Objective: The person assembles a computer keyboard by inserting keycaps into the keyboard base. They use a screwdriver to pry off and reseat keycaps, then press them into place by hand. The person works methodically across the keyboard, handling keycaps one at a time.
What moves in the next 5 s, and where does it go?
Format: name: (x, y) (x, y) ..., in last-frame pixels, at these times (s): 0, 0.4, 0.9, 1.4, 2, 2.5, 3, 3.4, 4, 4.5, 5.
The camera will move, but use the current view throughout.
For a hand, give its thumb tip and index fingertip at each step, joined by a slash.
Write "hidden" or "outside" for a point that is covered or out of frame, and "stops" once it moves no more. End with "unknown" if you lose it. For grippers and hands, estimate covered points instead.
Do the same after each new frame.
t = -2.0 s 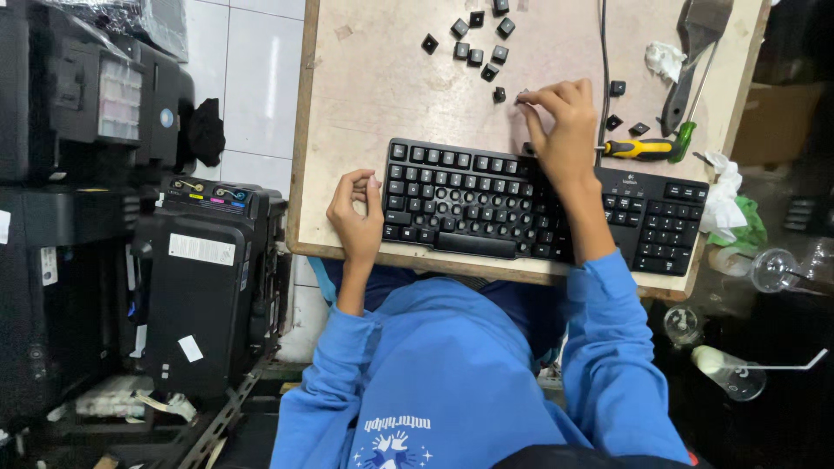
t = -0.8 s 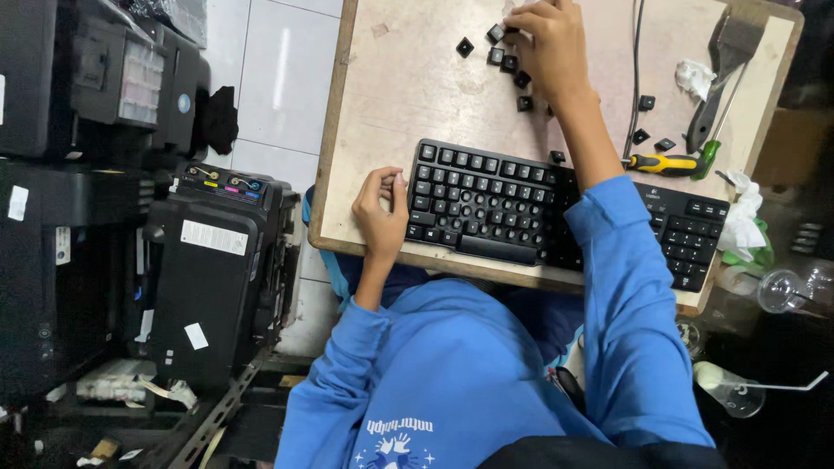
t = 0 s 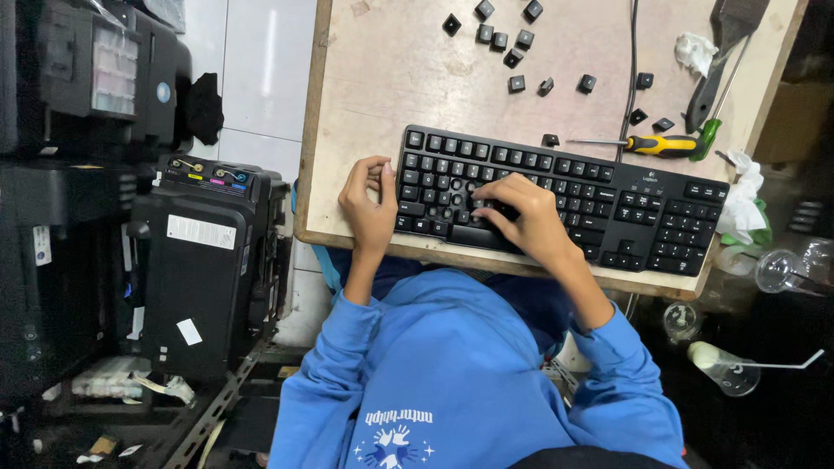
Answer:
black keycap: (477, 203) (475, 204) (459, 202) stops
black keycap: (499, 40) (499, 40) (499, 40) (499, 40) (499, 40) (499, 40) (502, 38) (476, 202) (473, 200) (479, 200) (507, 194)
right hand: (477, 208)/(473, 199) (475, 210)/(474, 197) (457, 211)/(459, 193) (457, 204)/(456, 200) (460, 211)/(456, 205) (508, 159)/(502, 154) (497, 49)/(500, 26) (484, 211)/(481, 192) (473, 206)/(476, 212) (478, 215)/(476, 216) (512, 198)/(510, 187)

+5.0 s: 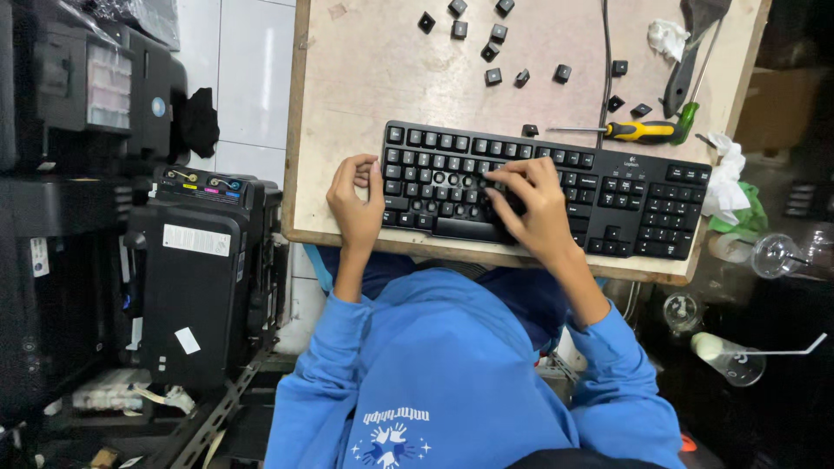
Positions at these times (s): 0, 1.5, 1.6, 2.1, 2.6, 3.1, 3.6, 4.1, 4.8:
black keycap: (486, 182) (455, 184) (449, 184) (411, 200) (490, 233) (480, 227) (464, 214) (462, 214) (479, 193)
left hand: (374, 163)/(376, 162) (373, 164)/(378, 155) (376, 164)/(378, 154) (369, 181)/(374, 171) (482, 235)/(484, 223) (437, 229)/(441, 223) (415, 219)/(419, 216) stops
right hand: (491, 187)/(489, 175) (465, 195)/(457, 180) (456, 196)/(448, 179) (410, 207)/(407, 198) (493, 241)/(498, 220) (481, 231)/(479, 219) (461, 218)/(461, 207) (460, 218)/(459, 210) (485, 191)/(476, 187)

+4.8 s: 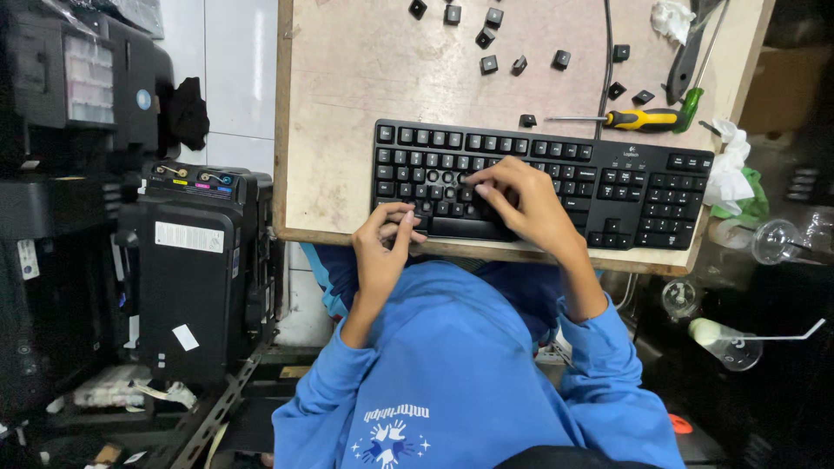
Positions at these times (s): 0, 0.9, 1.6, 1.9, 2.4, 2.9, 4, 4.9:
black keycap: (494, 17) (494, 17) (502, 17) (487, 19) (452, 194) (462, 181) (470, 190) (454, 196)
black keycap: (489, 64) (489, 73) (485, 83) stops
left hand: (408, 214)/(412, 210) (351, 167)/(358, 165) stops
right hand: (480, 186)/(471, 182) (476, 83)/(493, 70) (485, 9)/(504, 11) (478, 27)/(480, 9) (451, 205)/(447, 187) (460, 189)/(462, 176) (474, 196)/(470, 189) (450, 202)/(455, 193)

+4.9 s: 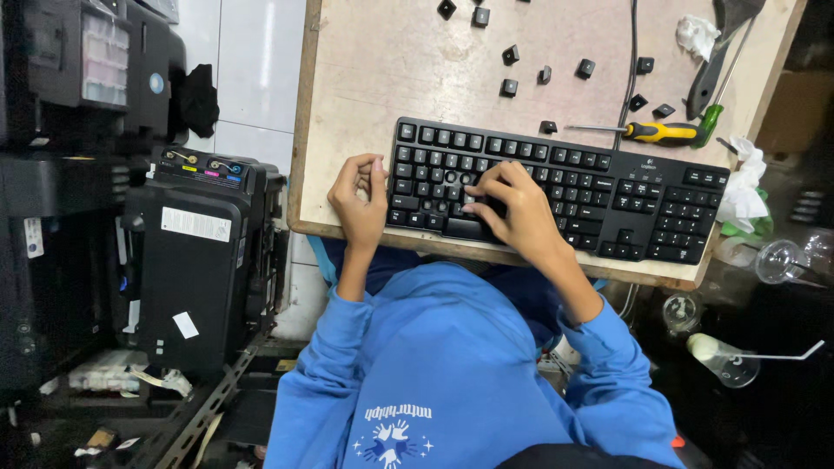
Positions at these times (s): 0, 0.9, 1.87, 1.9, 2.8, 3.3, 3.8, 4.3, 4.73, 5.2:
black keycap: (470, 198) (469, 195) (472, 189) (471, 190) (477, 176) (467, 191) (466, 184) (454, 188) (457, 186) (464, 193)
left hand: (375, 160)/(381, 160) (375, 160)/(382, 158) (378, 158)/(382, 158) (379, 158)/(383, 158) (380, 160)/(384, 160) (380, 160)/(384, 159) (461, 197)/(462, 184) (456, 199)/(456, 178) (457, 197)/(454, 180) (461, 189)/(456, 183)
right hand: (466, 204)/(473, 196) (473, 194)/(469, 200) (470, 201)/(475, 190) (470, 201)/(476, 188) (474, 186)/(476, 181) (460, 246)/(468, 189) (465, 241)/(473, 189) (463, 237)/(460, 186) (462, 240)/(464, 186) (463, 217)/(467, 188)

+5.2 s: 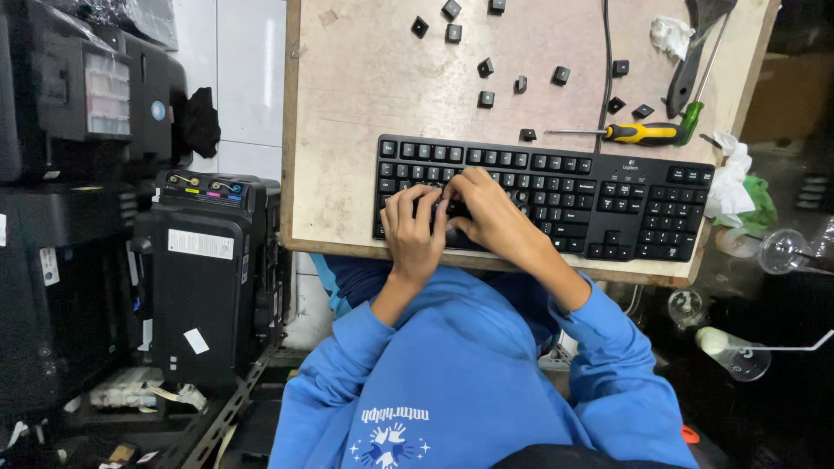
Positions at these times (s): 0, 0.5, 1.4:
black keycap: (450, 203) (449, 203) (433, 195)
left hand: (444, 201)/(439, 196) (443, 199)/(442, 199) (363, 178)/(376, 184)
right hand: (451, 227)/(452, 199) (451, 214)/(455, 201) (435, 196)/(432, 195)

